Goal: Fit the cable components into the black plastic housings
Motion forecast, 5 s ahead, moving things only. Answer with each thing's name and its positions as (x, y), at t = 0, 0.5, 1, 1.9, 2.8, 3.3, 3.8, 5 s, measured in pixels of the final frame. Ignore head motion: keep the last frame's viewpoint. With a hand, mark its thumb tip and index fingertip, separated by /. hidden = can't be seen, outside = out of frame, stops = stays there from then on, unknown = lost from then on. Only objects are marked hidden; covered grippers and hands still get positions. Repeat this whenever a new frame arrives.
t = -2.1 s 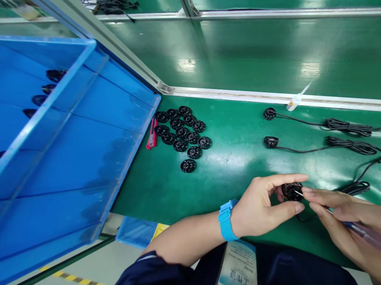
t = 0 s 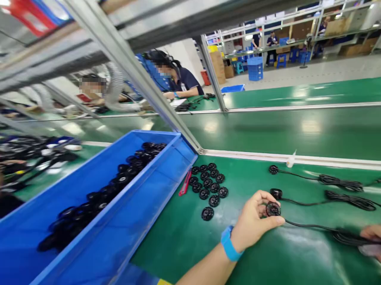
black round housing with bundled cable: (273, 210) (275, 218) (275, 218) (271, 198) (270, 186) stops
black round housing with bundled cable: (276, 193) (276, 193) (271, 193) (271, 176) stops
small screwdriver with clear blue handle: hidden outside (380, 207) (372, 211) (299, 232) (301, 235) (298, 218) (325, 266)
left hand: (291, 226)/(275, 206) (275, 202)/(275, 194) (270, 194)/(271, 185) (271, 202)/(273, 192) (307, 255)/(297, 227) (306, 251)/(290, 235) (296, 228)/(291, 224) outside

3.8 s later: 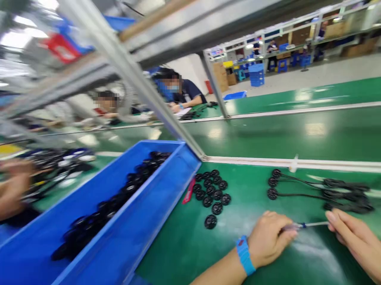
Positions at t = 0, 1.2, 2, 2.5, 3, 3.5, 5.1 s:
small screwdriver with clear blue handle: (302, 226) (330, 278) outside outside outside outside hidden
left hand: (300, 237)/(295, 232) outside outside outside outside outside unknown
right hand: (328, 216)/(334, 232) (329, 242)/(310, 241) (337, 249)/(328, 282) (337, 247)/(327, 281) (334, 249)/(324, 284) (334, 248)/(322, 278) outside

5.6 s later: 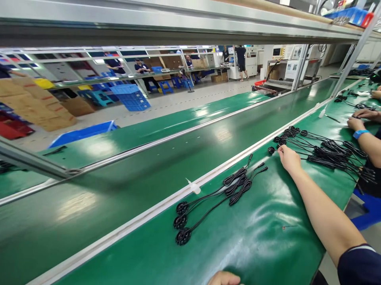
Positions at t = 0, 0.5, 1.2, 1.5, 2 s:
black round housing with bundled cable: (271, 150) (243, 198) outside (196, 279) (197, 272)
small screwdriver with clear blue handle: hidden hidden hidden (242, 259) (248, 273)
right hand: (274, 153)/(278, 150) (255, 191)/(258, 192) (223, 272)/(224, 273) (227, 268)/(226, 272) (231, 271)/(227, 281)

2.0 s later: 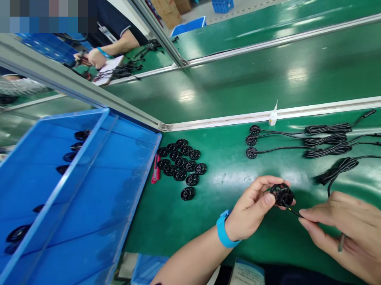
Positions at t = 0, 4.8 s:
left hand: (276, 198)/(282, 185) (269, 193)/(288, 186)

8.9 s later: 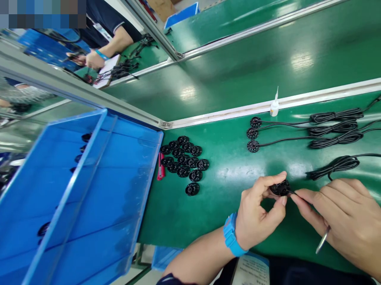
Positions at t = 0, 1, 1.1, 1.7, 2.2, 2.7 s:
small screwdriver with clear blue handle: (323, 239) (353, 236) (351, 235) (344, 231) (341, 226) (327, 231)
left hand: (285, 200)/(285, 175) (293, 209)/(287, 181) (293, 210)/(288, 182) (291, 207)/(288, 180) (294, 208)/(287, 182) (291, 201)/(284, 182)
right hand: (296, 197)/(301, 199) (306, 200)/(302, 199) (304, 201)/(301, 200) (302, 201)/(300, 199) (299, 198)/(299, 200) (295, 201)/(294, 199)

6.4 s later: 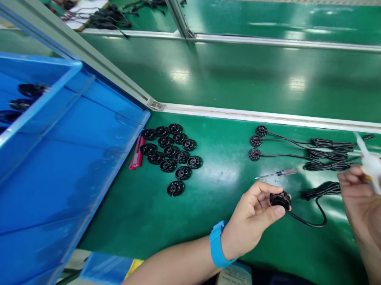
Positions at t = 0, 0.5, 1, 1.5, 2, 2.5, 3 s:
black round housing with bundled cable: (280, 200) (278, 198) (277, 199) (282, 209) (285, 210) (283, 209) (279, 207)
small white glue bottle: (371, 165) (283, 121) (282, 124) stops
left hand: (289, 211)/(281, 196) (288, 209)/(277, 194) (287, 210)/(277, 194) (293, 226)/(286, 203) (299, 232)/(289, 204) (295, 228)/(288, 201) (290, 224)/(282, 203)
right hand: (376, 173)/(359, 158) (274, 125)/(283, 120) (316, 207)/(314, 180) (298, 226)/(297, 226) (300, 226)/(300, 221) (300, 222)/(300, 223) (298, 223)/(299, 226)

